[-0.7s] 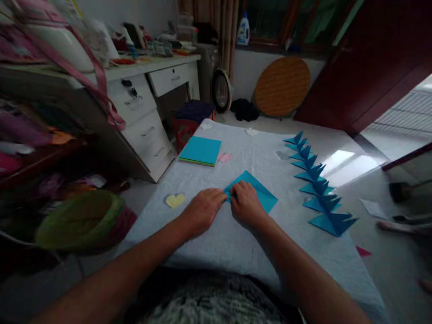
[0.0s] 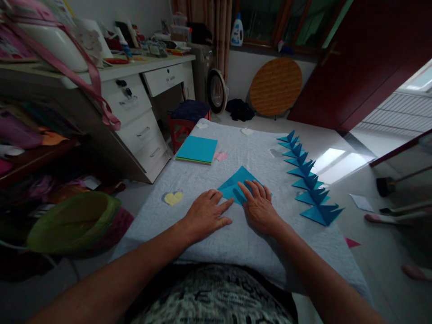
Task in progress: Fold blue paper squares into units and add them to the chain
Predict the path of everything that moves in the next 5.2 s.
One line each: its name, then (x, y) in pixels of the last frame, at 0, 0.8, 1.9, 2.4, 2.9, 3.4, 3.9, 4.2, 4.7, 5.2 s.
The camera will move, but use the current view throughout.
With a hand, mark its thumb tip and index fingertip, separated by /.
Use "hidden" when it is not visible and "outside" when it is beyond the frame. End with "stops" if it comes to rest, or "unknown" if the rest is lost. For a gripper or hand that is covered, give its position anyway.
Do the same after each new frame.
blue origami paper sheet: (242, 189) (243, 190) (251, 188) (249, 186) (250, 185) (254, 188) (253, 196) (249, 196) (250, 196) (243, 205)
left hand: (230, 222)/(233, 200) (220, 215)/(218, 198) (235, 199)/(240, 205) (229, 194)/(234, 202) (228, 191)/(231, 197) (235, 189)/(231, 189) (244, 200)/(243, 181) (240, 192)/(233, 174) (240, 190)/(235, 175) (236, 194)/(233, 178)
right hand: (248, 203)/(238, 185) (270, 214)/(267, 188) (274, 208)/(274, 187) (279, 205)/(274, 189) (277, 205)/(276, 189) (278, 205)/(274, 200) (269, 215)/(263, 207) (274, 206)/(278, 184) (273, 207)/(274, 186) (263, 215)/(248, 203)

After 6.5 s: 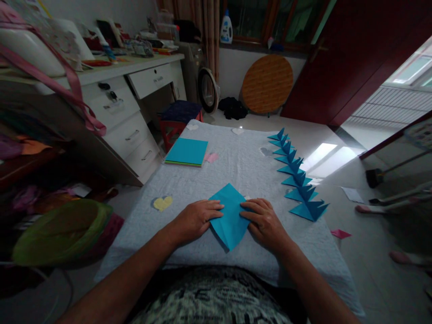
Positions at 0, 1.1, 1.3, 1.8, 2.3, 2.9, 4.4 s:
blue origami paper sheet: (229, 214) (228, 202) stops
left hand: (213, 221)/(227, 217) (214, 206)/(220, 202) (215, 206)/(220, 202) (216, 202)/(221, 197) (213, 201)/(222, 195) (213, 200)/(222, 195) (237, 237)/(235, 208)
right hand: (250, 221)/(238, 217) (248, 208)/(242, 208) (248, 209)/(243, 208) (248, 210)/(243, 207) (248, 207)/(243, 205) stops

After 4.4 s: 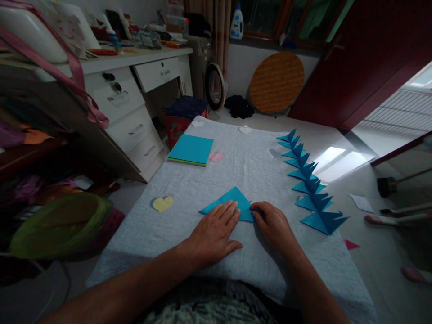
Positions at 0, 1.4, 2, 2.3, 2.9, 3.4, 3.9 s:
left hand: (242, 247)/(241, 213) (238, 244)/(242, 220) (238, 245)/(246, 219) (238, 245)/(247, 220) (233, 245)/(235, 213) (193, 237)/(197, 209) (208, 241)/(209, 216)
right hand: (256, 213)/(250, 210) (233, 249)/(234, 217) (240, 252)/(244, 217) (263, 241)/(261, 215) (239, 239)/(234, 217) (223, 238)/(220, 216) (225, 247)/(226, 219)

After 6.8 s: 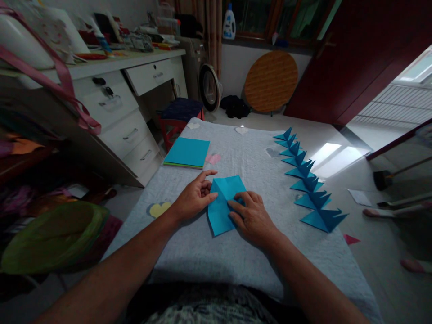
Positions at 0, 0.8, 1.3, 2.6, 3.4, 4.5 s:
blue origami paper sheet: (227, 203) (231, 202) (235, 200) (235, 198) (232, 205) (233, 204)
left hand: (219, 194)/(218, 175) (220, 196)/(218, 187) (223, 199)/(223, 185) (223, 197)/(228, 198) (229, 204)/(237, 197) (226, 209)/(235, 212)
right hand: (230, 213)/(226, 205) (249, 206)/(254, 196) (255, 204)/(252, 191) (247, 206)/(243, 208) (244, 209)/(239, 210) (249, 207)/(238, 195)

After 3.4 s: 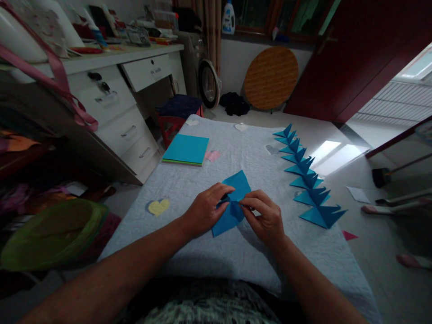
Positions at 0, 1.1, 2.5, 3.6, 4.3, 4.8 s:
blue origami paper sheet: (232, 202) (232, 200) (222, 205) (226, 202) (234, 199) (238, 194)
left hand: (228, 201)/(236, 193) (225, 205)/(234, 209) (225, 191)/(223, 195) (226, 193)/(224, 196) (232, 205)/(231, 206) (234, 207)/(228, 176)
right hand: (243, 205)/(238, 206) (248, 204)/(237, 191) (242, 221)/(230, 212) (234, 217)/(231, 199) (228, 214)/(230, 199) (234, 204)/(239, 203)

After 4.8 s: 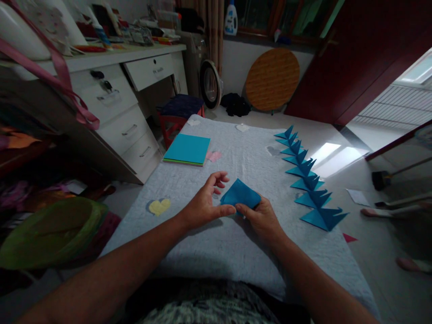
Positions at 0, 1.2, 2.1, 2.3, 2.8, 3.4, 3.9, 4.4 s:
blue origami paper sheet: (240, 195) (232, 201) stops
left hand: (236, 208)/(230, 177) (225, 193)/(229, 183) (236, 223)/(236, 221) (235, 234)/(237, 228) (230, 243)/(239, 215) (226, 249)/(238, 216) stops
right hand: (235, 205)/(240, 204) (240, 202)/(243, 188) (236, 208)/(228, 200) (225, 220)/(222, 200) (237, 202)/(236, 188) (238, 203)/(239, 186) (256, 196)/(251, 180) (253, 201)/(247, 180)

